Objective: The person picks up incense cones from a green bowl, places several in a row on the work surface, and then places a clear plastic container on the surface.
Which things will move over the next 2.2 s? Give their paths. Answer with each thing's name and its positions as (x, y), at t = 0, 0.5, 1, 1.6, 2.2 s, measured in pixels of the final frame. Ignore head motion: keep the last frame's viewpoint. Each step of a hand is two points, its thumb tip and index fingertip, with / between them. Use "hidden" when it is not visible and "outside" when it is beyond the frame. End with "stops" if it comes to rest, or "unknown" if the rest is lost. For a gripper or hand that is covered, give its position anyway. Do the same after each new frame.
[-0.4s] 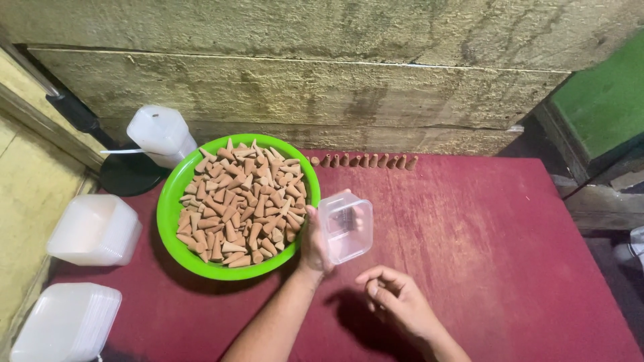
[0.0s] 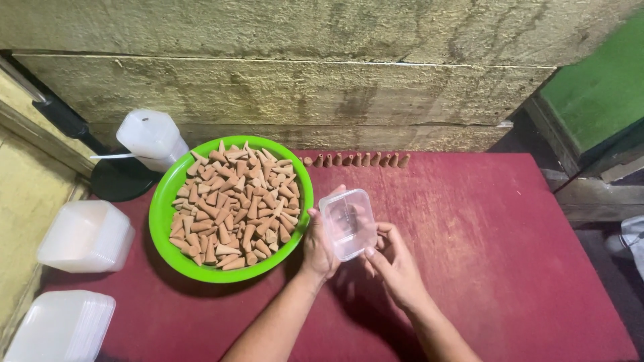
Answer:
clear plastic container: (347, 224) (354, 221) (365, 237) (361, 236) (355, 228)
left hand: (308, 212)/(342, 189) (327, 214)/(344, 186) (354, 225)/(367, 202) (345, 216)/(361, 214) (340, 207)/(373, 220)
right hand: (365, 247)/(364, 232) (376, 232)/(374, 219) (364, 217)/(367, 207) (394, 220)/(392, 201) (387, 240)/(383, 233)

